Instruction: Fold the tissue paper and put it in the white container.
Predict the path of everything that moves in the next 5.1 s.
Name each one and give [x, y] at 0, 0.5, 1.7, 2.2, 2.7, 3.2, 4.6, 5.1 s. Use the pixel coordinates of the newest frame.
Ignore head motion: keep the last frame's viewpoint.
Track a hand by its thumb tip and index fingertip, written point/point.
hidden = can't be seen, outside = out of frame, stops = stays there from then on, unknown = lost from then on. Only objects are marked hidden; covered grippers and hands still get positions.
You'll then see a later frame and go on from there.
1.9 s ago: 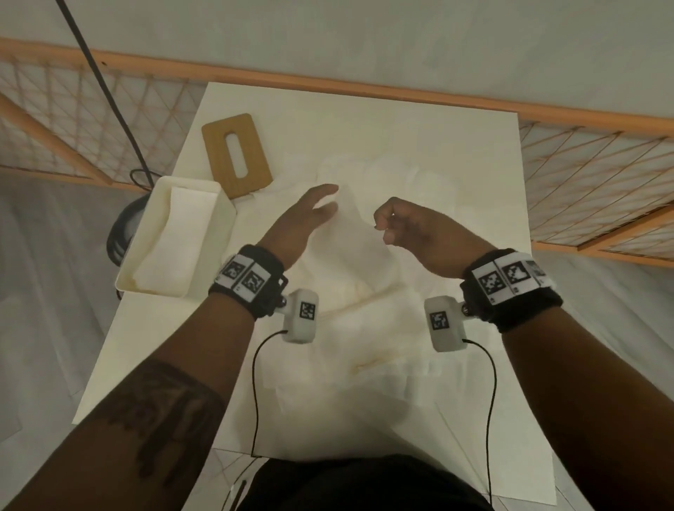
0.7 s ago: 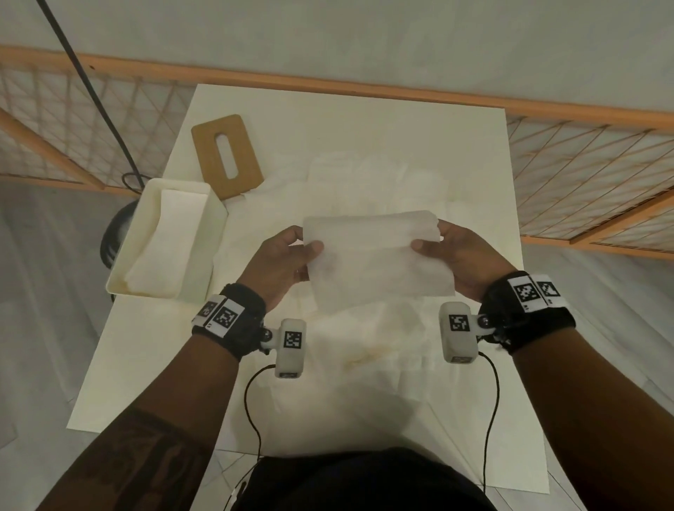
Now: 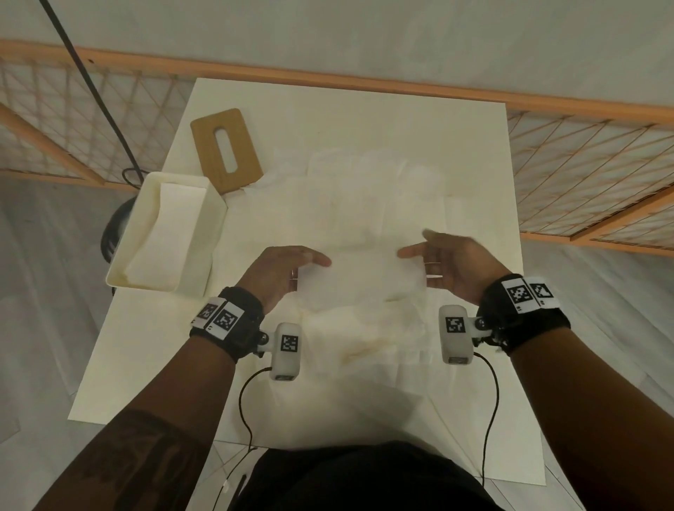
white tissue sheet: [363, 278] [364, 311] [363, 322] [363, 322] [363, 322] [363, 322] hidden hidden
white tissue sheet: hidden [337, 239] [326, 235] [379, 247] [378, 247] [354, 256] [360, 298] [365, 316]
left hand: [311, 263]/[325, 265] [317, 336]/[322, 330] [351, 318]/[341, 295] [336, 247]/[340, 249] [355, 243]/[376, 259] [318, 258]/[319, 247] [313, 291]/[324, 285] [346, 317]/[337, 288]
right hand: [421, 243]/[401, 257] [399, 311]/[390, 302] [375, 222]/[367, 215] [422, 260]/[397, 244] [418, 253]/[385, 227] [405, 240]/[390, 248] [398, 284]/[399, 259] [393, 304]/[390, 288]

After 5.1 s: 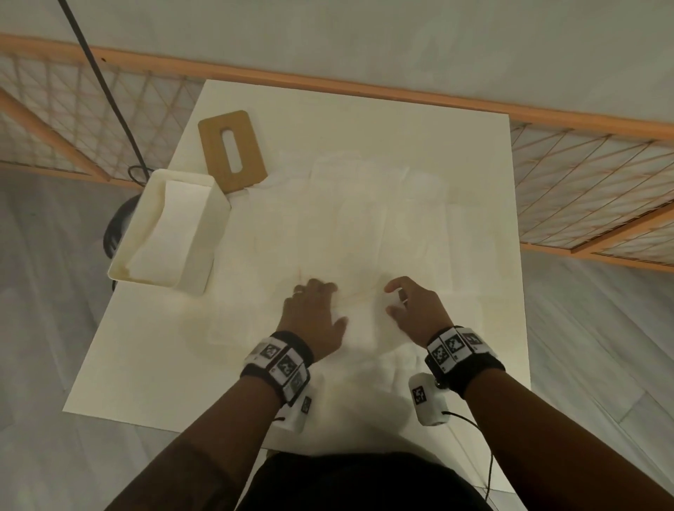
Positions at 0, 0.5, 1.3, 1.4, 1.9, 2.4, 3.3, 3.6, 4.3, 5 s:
white tissue sheet: [363, 319] [394, 313] [331, 280] [297, 269] [153, 224] [136, 198] [152, 211] [178, 221] [172, 230] [172, 230]
left hand: [344, 319]/[336, 290] [368, 310]/[367, 295] [316, 262]/[301, 240] [284, 269]/[266, 230] [126, 251]/[138, 226] [118, 245]/[122, 217] [155, 256]/[160, 229] [173, 264]/[172, 224] [340, 246]/[329, 228] [350, 253]/[344, 260]
right hand: [391, 308]/[388, 292] [438, 302]/[441, 307] [344, 285]/[357, 260] [312, 276]/[331, 247] [168, 228]/[149, 196] [155, 219]/[133, 192] [155, 231]/[156, 189] [171, 262]/[188, 206] [409, 255]/[443, 254] [383, 244]/[386, 243]

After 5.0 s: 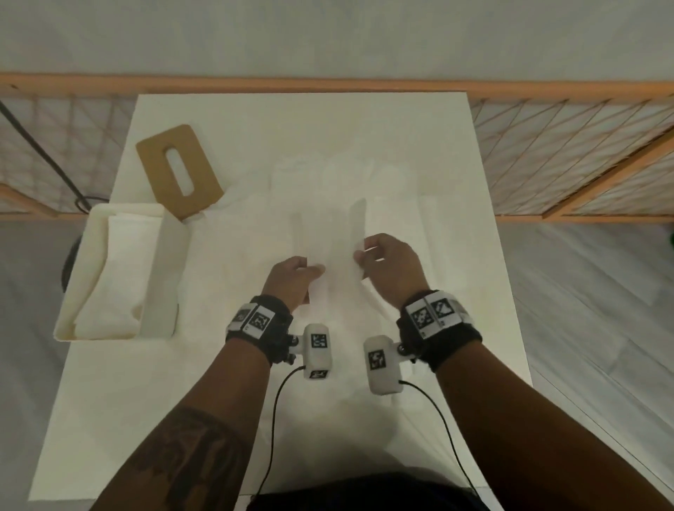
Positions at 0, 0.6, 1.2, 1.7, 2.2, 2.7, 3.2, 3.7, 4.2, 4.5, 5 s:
white tissue sheet: [332, 253] [336, 290] [350, 315] [329, 306] [307, 320] [314, 319] [305, 358] [317, 376] stops
white tissue sheet: hidden hidden hidden hidden hidden hidden [315, 265] [322, 261] [340, 270] [342, 285] [320, 301]
left hand: [325, 266]/[319, 274] [322, 275]/[322, 282] [295, 317]/[293, 328] [280, 295]/[297, 310] [298, 306]/[297, 314] [302, 322]/[309, 318] [285, 344]/[279, 337] [282, 335]/[274, 334] [291, 257]/[277, 214] [317, 286]/[319, 273] [261, 294]/[277, 285]
right hand: [357, 252]/[361, 251] [361, 302]/[377, 303] [411, 312]/[413, 299] [361, 261]/[361, 234] [339, 309]/[320, 302] [355, 318]/[355, 307] [323, 260]/[346, 245] [355, 239]/[357, 243] [356, 238]/[349, 234] [374, 208]/[356, 229] [368, 290]/[357, 276]

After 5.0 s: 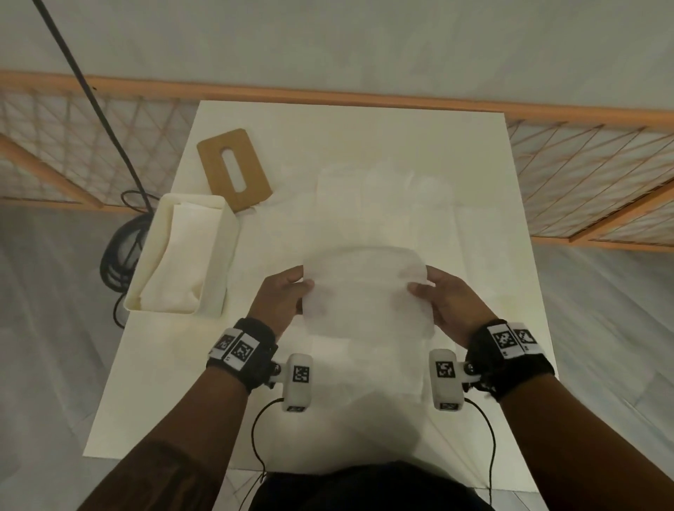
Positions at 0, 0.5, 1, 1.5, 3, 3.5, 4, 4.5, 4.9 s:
white tissue sheet: [365, 293] [374, 328] [372, 354] [372, 357] [372, 357] [372, 357] hidden hidden hidden
white tissue sheet: hidden hidden hidden [385, 287] [395, 259] [394, 284] [372, 313] [370, 309] [376, 317]
left hand: [310, 283]/[327, 276] [316, 314]/[330, 321] [330, 332]/[334, 319] [331, 340]/[339, 320] [331, 333]/[337, 313] [365, 261]/[371, 265] [338, 291]/[347, 274] [329, 298]/[337, 286] [314, 303]/[336, 295]
right hand: [410, 287]/[399, 274] [437, 301]/[417, 304] [413, 349]/[416, 339] [397, 300]/[413, 285] [438, 259]/[414, 247] [438, 245]/[423, 250] [410, 293]/[400, 286] [413, 304]/[411, 296] [437, 309]/[413, 298]

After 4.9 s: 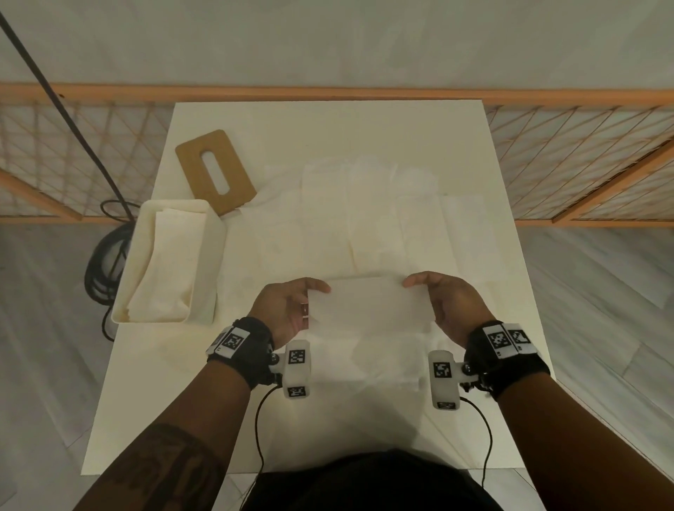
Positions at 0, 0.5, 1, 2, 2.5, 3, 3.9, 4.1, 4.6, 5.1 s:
white tissue sheet: [369, 311] [369, 347] [344, 356] [344, 356] [344, 356] [344, 356] [344, 356] [344, 356] hidden hidden
white tissue sheet: hidden hidden [326, 272] [340, 264] [274, 246] [285, 286] [331, 278] [345, 280] [366, 341] [367, 351]
left hand: [307, 301]/[328, 292] [329, 336]/[333, 332] [330, 344]/[339, 308] [310, 275]/[318, 245] [236, 240]/[246, 233] [233, 280]/[246, 271] [296, 271]/[296, 262] [307, 268]/[310, 268] [324, 314]/[328, 314] [324, 326]/[325, 330]
right hand: [428, 298]/[404, 289] [418, 342]/[408, 337] [342, 289]/[363, 274] [373, 254]/[375, 257] [376, 246]/[383, 225] [330, 264]/[329, 255] [376, 276]/[375, 263] [393, 297]/[392, 284] [414, 339]/[416, 326] [408, 330]/[415, 332]

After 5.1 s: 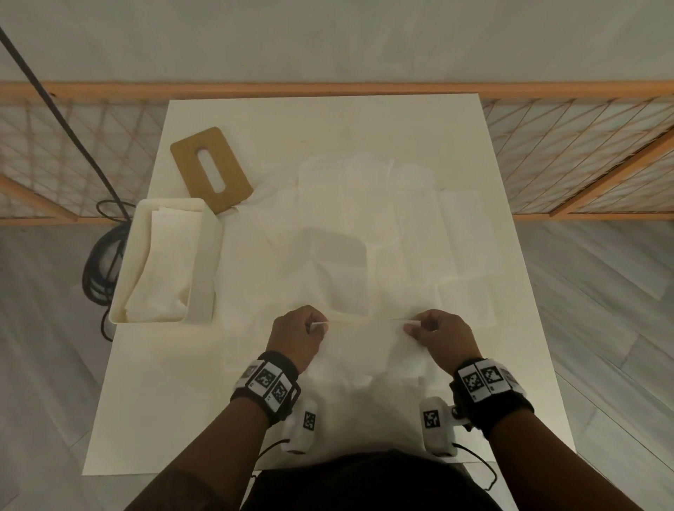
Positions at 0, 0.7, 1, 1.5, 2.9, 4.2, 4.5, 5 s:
white tissue sheet: [332, 270] [367, 261] [367, 287] [357, 280] [371, 341] [361, 350] stops
white tissue sheet: hidden hidden hidden hidden [363, 272] [354, 261] [390, 238] [380, 285]
left hand: [323, 323]/[324, 327] [300, 212]/[315, 221] [335, 266]/[346, 263] [313, 272]/[317, 255] [331, 338]/[342, 317] [338, 338]/[337, 326] [353, 311]/[334, 268] [359, 242]/[357, 227]
right hand: [407, 326]/[414, 328] [378, 249]/[363, 247] [419, 211]/[383, 230] [402, 269]/[393, 257] [406, 310]/[409, 308] [389, 239]/[398, 246] [417, 224]/[403, 214] [432, 194]/[392, 234]

